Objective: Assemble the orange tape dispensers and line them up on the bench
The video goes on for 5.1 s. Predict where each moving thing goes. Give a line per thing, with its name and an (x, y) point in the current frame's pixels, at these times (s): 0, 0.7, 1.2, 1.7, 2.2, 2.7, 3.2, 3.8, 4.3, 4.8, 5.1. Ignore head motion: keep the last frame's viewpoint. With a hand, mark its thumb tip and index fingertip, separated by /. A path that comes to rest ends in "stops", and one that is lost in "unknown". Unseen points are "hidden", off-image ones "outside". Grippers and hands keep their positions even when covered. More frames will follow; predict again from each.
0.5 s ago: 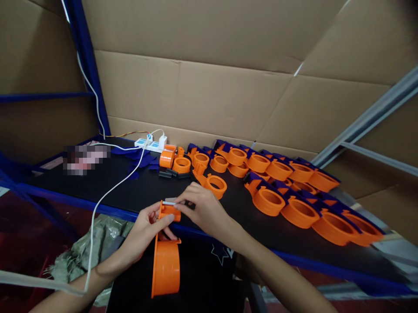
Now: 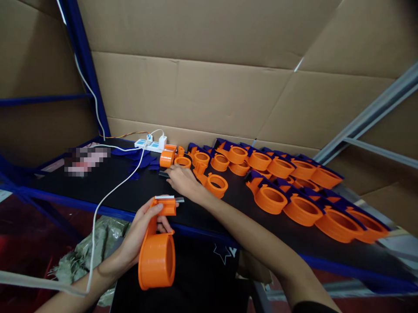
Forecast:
orange tape dispenser body: (157, 247) (172, 240) (164, 240) (157, 238) (155, 237) (155, 238) (158, 242) (163, 247) (160, 249) (158, 253) (155, 255)
serrated metal blade: (165, 197) (161, 195) (153, 194) (145, 192) (143, 193) (144, 193) (151, 194) (155, 198) (156, 198) (158, 199) (160, 201)
black roller: (164, 175) (165, 198) (156, 198) (151, 195) (150, 196) (150, 195) (156, 198) (159, 203) stops
small blue side cap: hidden hidden hidden hidden hidden (162, 185) (170, 192) (170, 195) (169, 200) (172, 206) (172, 208)
left hand: (165, 203)/(171, 203) (167, 203)/(168, 195) (158, 199)/(161, 196) (149, 194)/(156, 201) (145, 193)/(156, 202) (146, 192)/(157, 202) (152, 196)/(162, 201) (159, 199)/(161, 198) (159, 200)/(162, 203) (164, 203)/(166, 203) (166, 206)/(165, 210)
right hand: (169, 178)/(166, 174) (174, 197)/(167, 191) (172, 211)/(158, 205) (170, 192)/(153, 191) (155, 177)/(151, 173) (164, 191)/(158, 184) (172, 200)/(167, 186) (167, 199)/(165, 190) (169, 209)/(163, 187) (176, 217)/(165, 193) (175, 217)/(164, 194)

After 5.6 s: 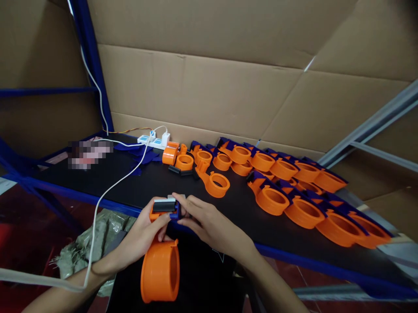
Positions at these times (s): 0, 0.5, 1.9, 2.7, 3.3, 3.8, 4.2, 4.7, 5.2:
orange tape dispenser body: (160, 261) (165, 262) (169, 231) (162, 251) (176, 252) (175, 208) (177, 206) (176, 206) (174, 210)
serrated metal blade: (165, 201) (166, 208) hidden (161, 195) (148, 201) (143, 198) (139, 196) (139, 200) (138, 199)
small blue side cap: (177, 210) (180, 218) hidden (145, 207) (142, 218) (145, 204) (147, 205) (147, 209) (146, 209)
curved blue cover: hidden hidden hidden hidden (151, 147) (174, 159) (178, 183) (178, 186) (179, 190)
left hand: (173, 212)/(173, 203) (175, 220)/(171, 207) (139, 186)/(162, 181) (145, 192)/(174, 191) (141, 213)/(165, 201) (152, 199)/(150, 188) (157, 202)/(148, 190) (162, 207)/(146, 188) (160, 208)/(144, 188)
right hand: (182, 220)/(171, 194) (185, 225)/(173, 202) (180, 207)/(179, 220) (147, 163)/(144, 165) (145, 141)/(148, 141) (195, 155)/(199, 161) (200, 182)/(205, 192) (198, 186)/(206, 200) (201, 196)/(210, 206)

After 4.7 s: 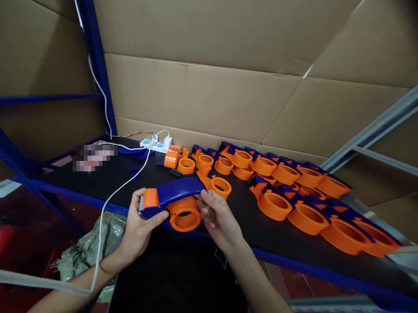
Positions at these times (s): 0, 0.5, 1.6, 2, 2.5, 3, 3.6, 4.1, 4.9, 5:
orange tape dispenser body: (178, 210) (177, 213) (167, 240) (169, 234) (219, 208) (240, 190) stops
orange tape dispenser body: (218, 185) (218, 185) (218, 185) (218, 185) (218, 185) (218, 185) (195, 191) (165, 241) (157, 229) (158, 231)
serrated metal blade: (142, 203) (141, 202) (148, 239) (153, 231) hidden hidden hidden hidden hidden hidden
small blue side cap: (150, 212) (149, 211) (154, 264) (159, 254) (203, 181) (232, 177) stops
curved blue cover: (181, 190) (181, 194) (188, 238) (189, 234) (223, 189) (243, 177) stops
left hand: (164, 210)/(149, 191) (162, 211)/(147, 191) (174, 267)/(164, 216) (174, 255)/(166, 210) (167, 211)/(174, 193) (182, 221)/(191, 217) (169, 204)/(178, 194) (170, 206)/(178, 204) (150, 193)/(168, 200) (153, 193)/(169, 199)
right hand: (200, 190)/(208, 203) (203, 200)/(212, 210) (186, 255)/(186, 210) (186, 252)/(181, 208) (232, 199)/(227, 187) (246, 176)/(249, 177) (198, 207)/(200, 180) (187, 178)/(186, 172) (182, 194)/(181, 193) (182, 192)/(181, 191)

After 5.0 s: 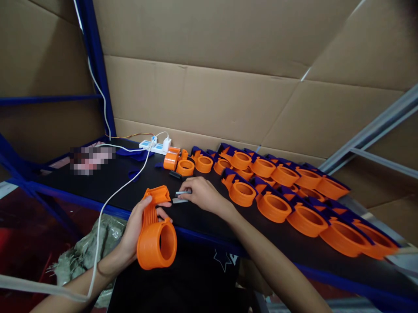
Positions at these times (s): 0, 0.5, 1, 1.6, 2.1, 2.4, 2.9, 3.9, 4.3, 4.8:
orange tape dispenser body: (156, 235) (168, 242) (168, 244) (169, 232) (172, 233) (162, 236) (151, 242) (155, 234) (159, 226) (145, 236)
serrated metal blade: (184, 192) (175, 195) (170, 195) (160, 190) (155, 192) (149, 190) (146, 192) (144, 190) (146, 187) (151, 190)
black roller: (175, 176) (175, 176) (174, 174) (181, 175) (161, 195) (149, 195) (151, 195) (150, 193) (152, 190) (147, 190)
left hand: (152, 195)/(168, 201) (170, 205)/(172, 202) (170, 204)/(174, 201) (164, 199)/(166, 195) (165, 200)/(164, 194) (155, 197)/(156, 192) (146, 193)/(162, 203) (147, 192)/(156, 191) (150, 187)/(159, 185) (147, 187)/(158, 185)
right hand: (181, 194)/(180, 193) (177, 195)/(168, 191) (176, 177)/(172, 172) (176, 177)/(171, 172) (168, 193)/(160, 189) (166, 202)/(153, 202) (146, 179)/(139, 174) (168, 188)/(169, 185) (171, 187)/(165, 184) (172, 192)/(160, 179)

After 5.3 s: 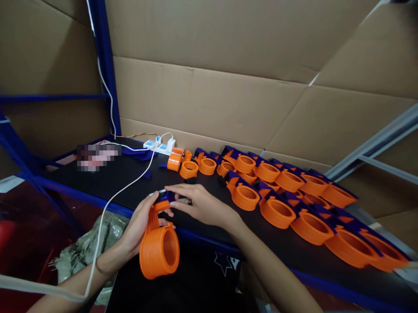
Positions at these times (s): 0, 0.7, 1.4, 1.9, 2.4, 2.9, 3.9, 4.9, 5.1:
orange tape dispenser body: (159, 243) (160, 254) (176, 243) (163, 231) (150, 242) (169, 246) (178, 205) (166, 222) (168, 227)
serrated metal blade: (161, 192) (162, 199) hidden hidden hidden hidden (143, 200) (148, 223) (150, 228)
small blue side cap: (170, 197) (174, 207) (178, 205) (166, 205) (153, 205) (139, 205) (151, 205) (158, 242) (160, 247)
curved blue cover: hidden hidden hidden hidden (147, 154) (148, 154) (179, 187) (189, 221) (192, 226)
left hand: (160, 193)/(167, 196) (170, 208)/(169, 202) (166, 211)/(170, 191) (136, 186)/(161, 179) (145, 191)/(162, 179) (134, 205)/(165, 192) (163, 204)/(152, 192) (173, 237)/(157, 202) (174, 245)/(161, 208)
right hand: (174, 203)/(163, 187) (177, 215)/(170, 191) (189, 220)/(179, 196) (170, 214)/(171, 225) (153, 164)/(147, 160) (149, 157)/(148, 155) (200, 184)/(204, 188) (189, 238)/(185, 195) (184, 249)/(181, 206)

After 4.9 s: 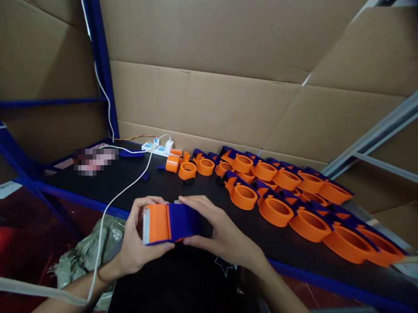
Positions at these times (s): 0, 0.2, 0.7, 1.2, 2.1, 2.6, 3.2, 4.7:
orange tape dispenser body: (163, 223) (166, 229) (172, 249) (178, 257) (174, 244) (202, 217) (209, 196) (209, 196)
serrated metal blade: (146, 225) (148, 230) (154, 250) (161, 262) (160, 244) hidden hidden hidden
small blue side cap: (155, 243) (158, 249) (160, 277) (168, 290) (168, 269) (187, 187) (212, 176) hidden
curved blue cover: (187, 222) (189, 227) (191, 249) (196, 258) (190, 245) (208, 199) (222, 186) hidden
black roller: (220, 182) (220, 182) (220, 182) (220, 182) (220, 182) (220, 182) hidden (173, 187)
left hand: (171, 239)/(155, 204) (172, 246)/(159, 209) (176, 274)/(170, 225) (176, 283)/(174, 235) (175, 270)/(171, 220) (170, 212)/(173, 193) (179, 226)/(189, 220) (179, 221)/(186, 219)
right hand: (187, 239)/(182, 196) (182, 250)/(178, 207) (189, 239)/(189, 226) (195, 247)/(198, 235) (191, 230)/(189, 226) (212, 207)/(208, 195) unknown

